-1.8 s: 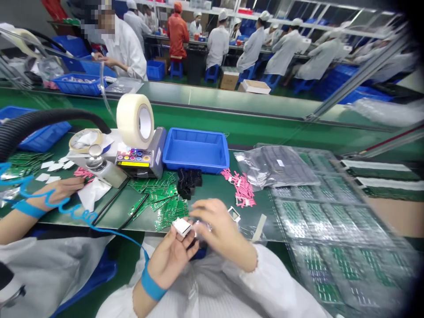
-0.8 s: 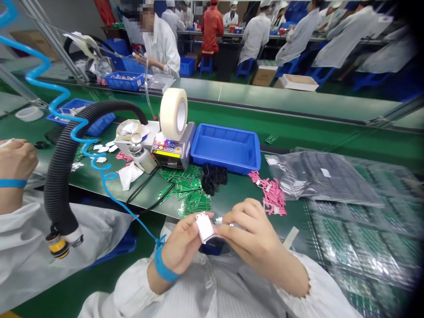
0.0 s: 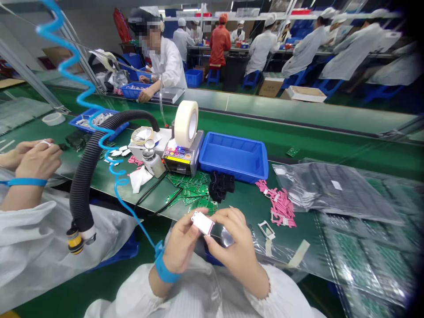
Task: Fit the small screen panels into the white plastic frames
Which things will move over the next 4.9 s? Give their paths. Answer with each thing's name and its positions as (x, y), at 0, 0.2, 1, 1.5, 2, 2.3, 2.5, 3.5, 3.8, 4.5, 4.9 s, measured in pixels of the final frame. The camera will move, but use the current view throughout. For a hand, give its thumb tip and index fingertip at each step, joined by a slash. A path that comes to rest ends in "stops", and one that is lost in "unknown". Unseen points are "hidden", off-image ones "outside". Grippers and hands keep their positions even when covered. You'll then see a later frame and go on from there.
white plastic frame with fitted screen: (202, 223) (205, 235) (100, 245) (139, 233) (180, 234) (184, 235) (181, 235) (176, 234) (174, 234) (190, 224) (199, 225)
small piece of clear tape: hidden hidden hidden hidden hidden hidden hidden (184, 172) (183, 171) (194, 252) (205, 226)
left hand: (197, 224)/(200, 208) (196, 241)/(200, 225) (94, 249)/(95, 237) (135, 236)/(134, 224) (178, 234)/(178, 229) (181, 236)/(180, 230) (179, 237)/(179, 230) (174, 236)/(173, 229) (172, 235)/(172, 229) (187, 225)/(192, 217) (197, 226)/(202, 216)
right hand: (206, 231)/(208, 224) (207, 237)/(204, 231) (187, 168)/(186, 169) (178, 178)/(180, 184) (191, 196)/(196, 201) (195, 191)/(196, 195) (196, 180)/(192, 183) (187, 169)/(184, 170) (185, 165)/(183, 167) (194, 246)/(196, 258) (207, 223)/(209, 233)

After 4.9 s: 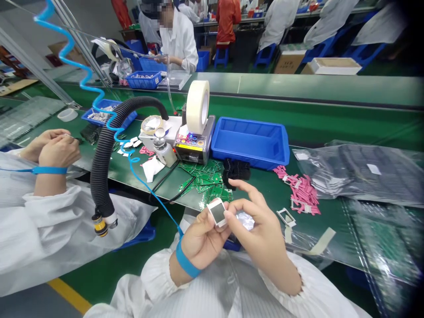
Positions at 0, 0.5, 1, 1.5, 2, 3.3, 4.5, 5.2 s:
white plastic frame with fitted screen: (218, 212) (213, 210) (212, 212) (198, 202) (203, 224) hidden hidden hidden
green circuit board: hidden hidden hidden hidden hidden (241, 216) (316, 117) (409, 124)
left hand: (216, 213)/(219, 204) (211, 211)/(213, 201) (209, 213)/(211, 202) (202, 208)/(204, 201) (199, 222)/(208, 213) (217, 221)/(226, 216) (207, 207)/(204, 204) (227, 216)/(227, 214)
right hand: (227, 210)/(229, 220) (226, 213)/(228, 223) (221, 208)/(223, 217) (196, 244)/(196, 208) (212, 229)/(206, 230) (232, 236)/(224, 231) (298, 129)/(304, 125) (293, 221)/(292, 220)

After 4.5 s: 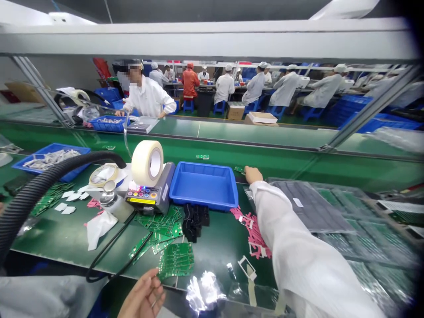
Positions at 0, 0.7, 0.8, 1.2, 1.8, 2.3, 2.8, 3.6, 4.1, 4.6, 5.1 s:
white plastic frame: (247, 268) (246, 262) (243, 260) outside outside outside outside outside outside outside outside
small dark screen panel: hidden hidden hidden hidden (209, 221) (158, 252) outside outside outside outside outside
green circuit board: (240, 170) (262, 201) stops
left hand: (157, 276)/(157, 270) (174, 290)/(177, 284) (181, 296)/(185, 290) outside (160, 314)/(171, 291) outside outside outside outside outside outside
right hand: (240, 170)/(244, 167) (250, 271)/(249, 268) (245, 270)/(245, 274) outside (207, 218)/(210, 218) (156, 259)/(158, 263) outside outside (202, 313)/outside (198, 309)/outside (201, 308)/outside

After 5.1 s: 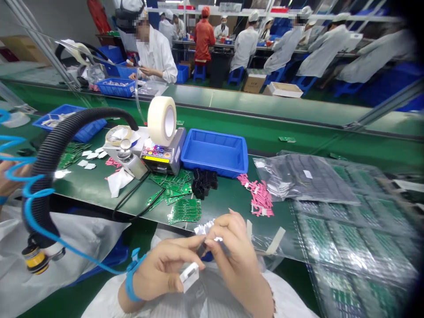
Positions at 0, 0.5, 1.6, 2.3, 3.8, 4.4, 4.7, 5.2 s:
white plastic frame: (189, 276) (190, 271) (182, 232) (180, 253) (180, 232) (188, 235) (193, 243) (194, 239)
small dark screen panel: (201, 249) (203, 245) (193, 222) (202, 244) (198, 224) (209, 228) (193, 244) (194, 239)
left hand: (184, 290)/(206, 269) (185, 280)/(204, 263) (178, 230)/(191, 226) (174, 243)/(195, 248) (173, 221)/(191, 224) (181, 231)/(199, 228) (185, 240)/(202, 231) (186, 239)/(200, 226)
right hand: (212, 236)/(208, 244) (212, 232)/(210, 241) (218, 226)/(217, 234) (203, 260)/(204, 234) (212, 225)/(215, 234) (207, 233)/(208, 220) (198, 249)/(197, 230) (200, 249)/(196, 229)

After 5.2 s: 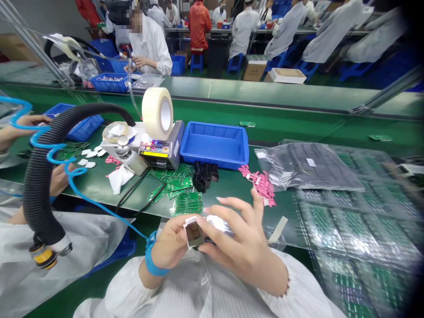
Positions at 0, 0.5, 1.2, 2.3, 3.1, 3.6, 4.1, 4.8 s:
white plastic frame: (194, 232) (199, 228) (188, 216) (188, 220) (195, 236) (193, 236) (184, 226) (190, 231)
small dark screen panel: (194, 232) (199, 228) (188, 216) (188, 220) (195, 237) (193, 237) (184, 226) (190, 231)
white square backing sheet: hidden hidden hidden (258, 160) (214, 221) (202, 216) (202, 216) (201, 226)
left hand: (186, 232)/(200, 219) (193, 224)/(206, 218) (182, 213)/(187, 202) (181, 215)/(190, 207) (185, 233)/(203, 225) (186, 236)/(202, 228) (174, 218)/(192, 217) (181, 232)/(199, 227)
right hand: (200, 242)/(196, 222) (199, 233)/(201, 218) (247, 166)/(247, 162) (253, 159)/(256, 155) (214, 205)/(210, 207) (207, 217)/(199, 219) (216, 212)/(213, 211) (196, 241)/(190, 219)

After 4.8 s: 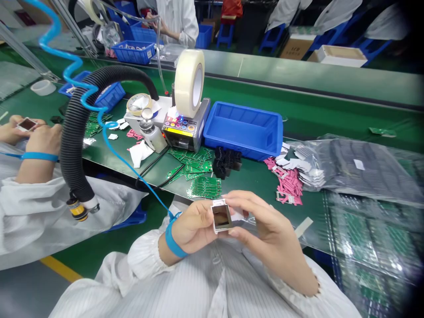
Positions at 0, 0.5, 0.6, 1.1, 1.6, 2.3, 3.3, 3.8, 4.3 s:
white plastic frame: (221, 216) (220, 211) (218, 212) (225, 209) (223, 208) (217, 200) (214, 210) stops
small dark screen panel: (221, 216) (220, 211) (218, 212) (225, 209) (223, 208) (217, 200) hidden hidden hidden
white square backing sheet: (235, 213) (234, 204) (232, 204) (263, 204) (253, 232) (268, 199) (217, 209) (216, 210) (212, 210)
left hand: (214, 215)/(230, 213) (213, 207)/(230, 204) (211, 209)/(230, 205) (217, 208)/(233, 200) (221, 208)/(234, 199) (214, 203)/(220, 190) (216, 219)/(220, 200) (217, 218)/(221, 202) (213, 217)/(214, 193)
right hand: (228, 227)/(223, 203) (235, 220)/(230, 191) (248, 210)/(244, 181) (275, 203)/(251, 193) (262, 241)/(234, 214) (281, 208)/(262, 185) (230, 218)/(212, 210) (228, 217)/(210, 210) (225, 220)/(211, 208)

